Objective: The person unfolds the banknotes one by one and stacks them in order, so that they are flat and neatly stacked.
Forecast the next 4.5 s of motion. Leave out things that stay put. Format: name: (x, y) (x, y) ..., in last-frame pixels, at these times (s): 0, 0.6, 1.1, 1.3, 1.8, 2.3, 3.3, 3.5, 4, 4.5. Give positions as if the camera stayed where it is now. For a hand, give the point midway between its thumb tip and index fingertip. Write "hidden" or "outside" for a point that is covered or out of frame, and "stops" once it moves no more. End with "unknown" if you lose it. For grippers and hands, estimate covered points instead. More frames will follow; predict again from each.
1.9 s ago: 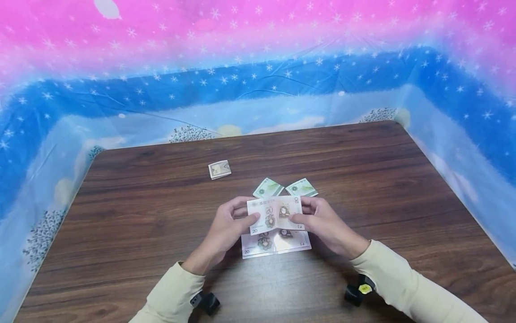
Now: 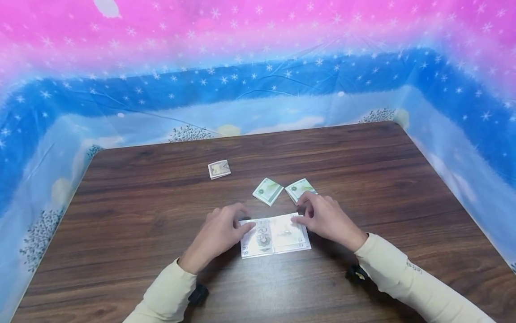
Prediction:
green 2 banknote: (300, 189) (300, 192) (301, 193) (303, 193) (304, 188) (279, 209) (268, 214) (268, 214) (270, 216) (272, 226)
left hand: (247, 217) (244, 213) (244, 215) (245, 216) (251, 211) (261, 207) (263, 206) (261, 205) (252, 209) (250, 220)
right hand: (290, 211) (296, 186) (297, 188) (302, 183) (305, 178) (282, 195) (261, 212) (262, 212) (277, 210) (278, 218)

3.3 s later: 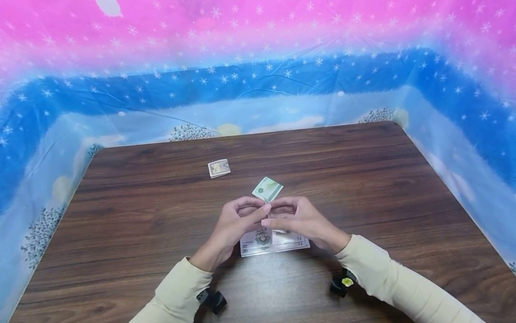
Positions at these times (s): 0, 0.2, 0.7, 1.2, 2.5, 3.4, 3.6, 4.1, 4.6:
green 2 banknote: (268, 212) (267, 212) (270, 215) (271, 224) (273, 233) stops
left hand: (263, 204) (261, 204) (251, 208) (249, 218) (253, 208) (265, 206) (265, 205) (250, 194) (255, 192)
right hand: (260, 211) (261, 210) (276, 209) (278, 217) (278, 197) (275, 183) (276, 184) (274, 184) (266, 197)

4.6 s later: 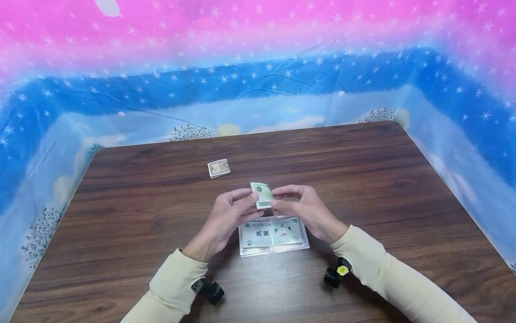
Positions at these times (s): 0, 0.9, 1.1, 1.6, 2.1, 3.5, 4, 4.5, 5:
green 2 banknote: (263, 195) (266, 204) (267, 206) (267, 212) (270, 229) stops
small brown banknote: (218, 168) (218, 168) (218, 168) (218, 168) (218, 168) (219, 167) (242, 179) (256, 184) (266, 188)
left hand: (254, 193) (254, 198) (250, 200) (247, 207) (250, 224) (221, 178) (243, 190) (255, 197) (264, 200)
right hand: (266, 197) (267, 205) (271, 202) (278, 204) (276, 219) (266, 186) (267, 180) stops

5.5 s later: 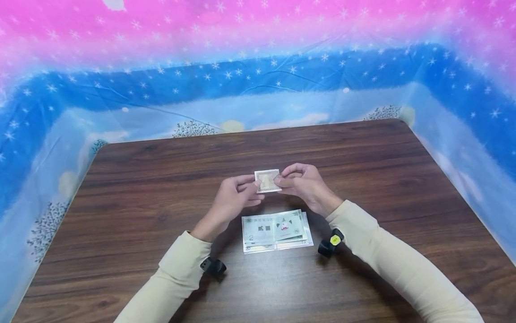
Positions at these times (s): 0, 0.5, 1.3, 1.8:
small brown banknote: (268, 181) (265, 183) (271, 188) (274, 200)
left hand: (254, 179) (259, 180) (253, 185) (252, 196)
right hand: (272, 178) (263, 184) (276, 184) (283, 191)

